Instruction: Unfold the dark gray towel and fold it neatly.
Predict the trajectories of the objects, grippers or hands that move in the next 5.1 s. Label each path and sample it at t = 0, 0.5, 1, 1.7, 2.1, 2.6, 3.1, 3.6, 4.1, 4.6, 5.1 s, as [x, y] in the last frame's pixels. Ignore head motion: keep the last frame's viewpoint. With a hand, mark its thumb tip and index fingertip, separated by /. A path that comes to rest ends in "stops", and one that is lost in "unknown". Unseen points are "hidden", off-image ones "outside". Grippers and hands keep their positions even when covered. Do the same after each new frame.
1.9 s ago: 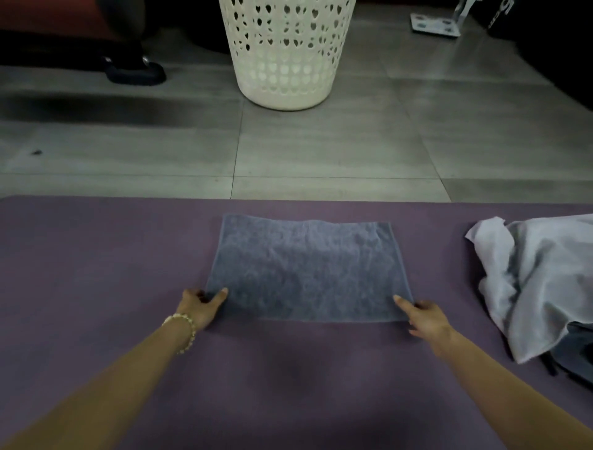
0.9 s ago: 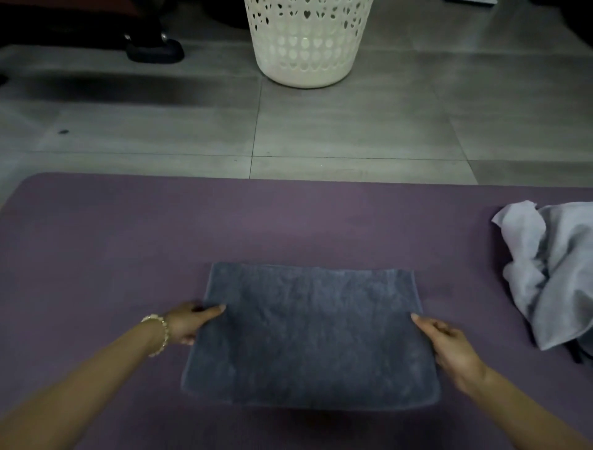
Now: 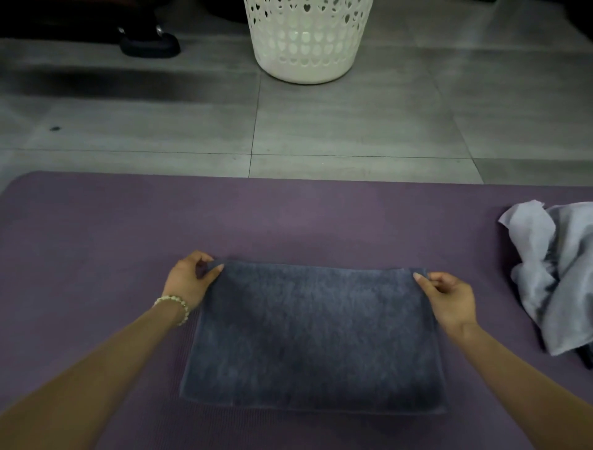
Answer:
dark gray towel: [317, 336] [317, 338] [315, 335] [311, 330] [352, 337] [355, 333] [347, 337] [343, 321] [284, 245] [271, 264] [213, 168]
left hand: [221, 267]/[214, 267] [228, 270]/[214, 271] [206, 290]/[205, 303] [230, 305]/[222, 300] [357, 298]/[363, 281] [361, 327]/[348, 295] [370, 282]/[352, 257] [394, 289]/[374, 281] [303, 211]/[304, 203] [151, 271]/[147, 252] [129, 294]/[133, 281]
right hand: [416, 276]/[420, 286] [403, 272]/[414, 286] [420, 297]/[425, 320] [333, 318]/[336, 286] [411, 289]/[377, 305] [412, 309]/[412, 319] [422, 319]/[427, 338] [424, 308]/[423, 320] [350, 256]/[321, 264] [272, 249]/[274, 228] [170, 147]/[172, 129]

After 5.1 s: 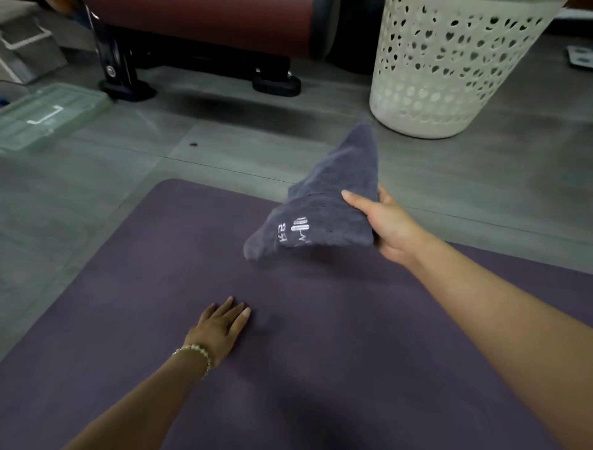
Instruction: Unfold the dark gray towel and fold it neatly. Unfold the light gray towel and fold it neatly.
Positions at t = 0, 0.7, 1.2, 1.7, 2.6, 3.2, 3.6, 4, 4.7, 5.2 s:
dark gray towel: [324, 204] [324, 258] [296, 246] stops
left hand: [245, 314]/[244, 300] [284, 301]/[276, 278] [372, 298]/[354, 271] outside outside unknown
right hand: [340, 193]/[347, 178] [369, 300]/[377, 295] [472, 332]/[476, 299] outside outside unknown

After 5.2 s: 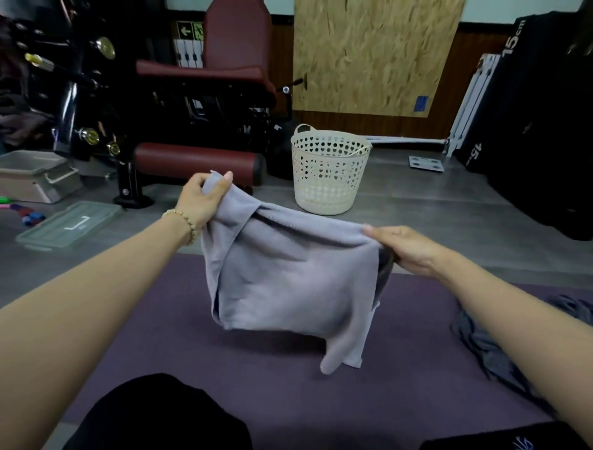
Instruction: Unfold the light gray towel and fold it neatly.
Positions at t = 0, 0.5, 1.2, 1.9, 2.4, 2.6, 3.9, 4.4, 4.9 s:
light gray towel: [296, 274] [281, 258] [278, 332] [279, 339] [304, 358] [329, 345] [349, 327] [371, 331] [353, 336]
left hand: [232, 170]/[226, 184] [160, 158]/[166, 188] [232, 273]/[228, 277] [333, 336]/[321, 341] [349, 349]/[331, 346] [382, 310]/[373, 317] [439, 368]/[431, 358] [479, 391]/[474, 400] [433, 369]/[430, 367]
right hand: [358, 231]/[355, 247] [314, 161]/[310, 176] [292, 276]/[289, 277] [337, 349]/[341, 346] [427, 347]/[430, 361] [437, 347]/[438, 350] [455, 364]/[461, 374] [524, 387]/[528, 400] [473, 368]/[484, 362]

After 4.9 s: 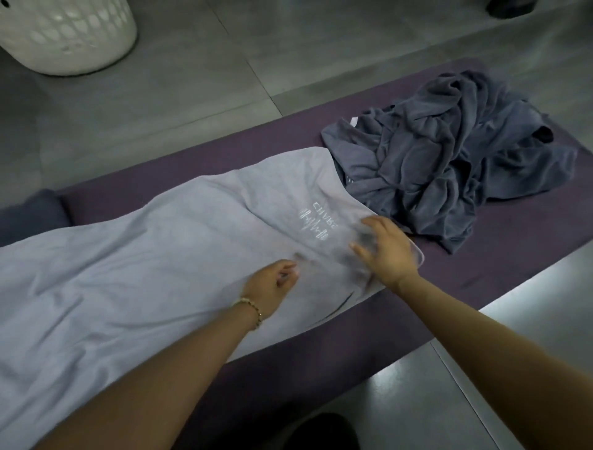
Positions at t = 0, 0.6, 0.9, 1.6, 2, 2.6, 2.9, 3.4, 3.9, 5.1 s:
light gray towel: [185, 274] [185, 274] [150, 280] [137, 298] [129, 294] [261, 260] [264, 246] [255, 240] [206, 281] [178, 284]
left hand: [298, 273]/[296, 266] outside outside outside outside [167, 212]/[185, 217] [262, 226]/[262, 229] [265, 223]/[269, 241] [93, 188]/[129, 195] outside
right hand: [347, 244]/[362, 223] [104, 313]/[113, 272] [15, 427]/[31, 401] outside [61, 393]/[70, 362] [305, 268]/[316, 245] [372, 258]/[393, 241] [401, 245]/[401, 254] [156, 258]/[147, 244] [17, 272]/[39, 270]

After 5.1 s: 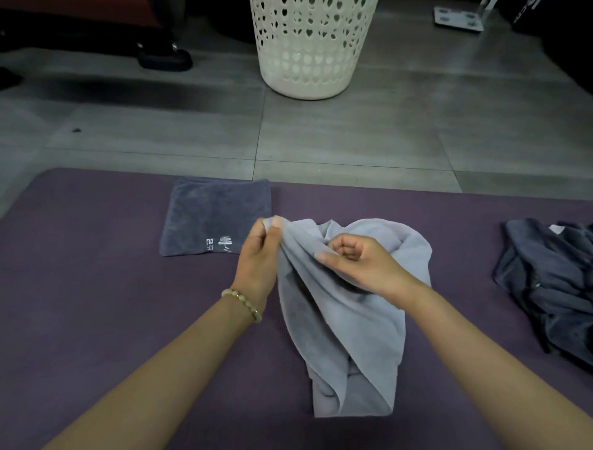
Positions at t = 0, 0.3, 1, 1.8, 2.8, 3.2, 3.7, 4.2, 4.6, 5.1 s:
light gray towel: [347, 306] [321, 304] [314, 311] [328, 315] [332, 311] [340, 284] hidden hidden hidden hidden
left hand: [278, 218]/[289, 227] [231, 209]/[236, 224] [261, 239]/[261, 250] [315, 270]/[302, 263] [321, 260]/[321, 270] [309, 168]/[308, 190] unknown
right hand: [313, 255]/[326, 260] [345, 291]/[366, 299] [338, 295]/[348, 302] [345, 262]/[349, 276] [372, 253]/[361, 270] [415, 225]/[411, 225] unknown

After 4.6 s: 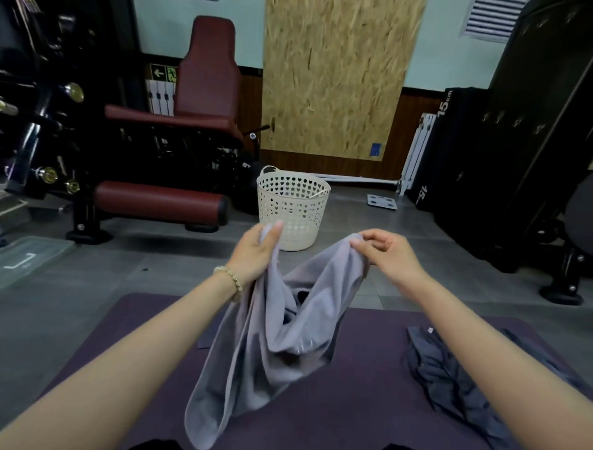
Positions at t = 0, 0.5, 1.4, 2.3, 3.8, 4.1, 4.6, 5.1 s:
light gray towel: [278, 325] [312, 301] [322, 366] [334, 364] [327, 381] [323, 385] [328, 378] [328, 385]
left hand: [282, 218]/[274, 242] [194, 216]/[196, 241] [253, 255]/[250, 281] [299, 293]/[298, 296] [259, 400]/[256, 410] [295, 410]/[292, 393] [319, 422]/[316, 407] [288, 401]/[266, 385]
right hand: [351, 240]/[349, 241] [423, 249]/[419, 252] [420, 262]/[419, 270] [391, 306]/[395, 312] [393, 425]/[388, 429] [384, 446]/outside [405, 428]/[395, 430] [387, 438]/[398, 441]

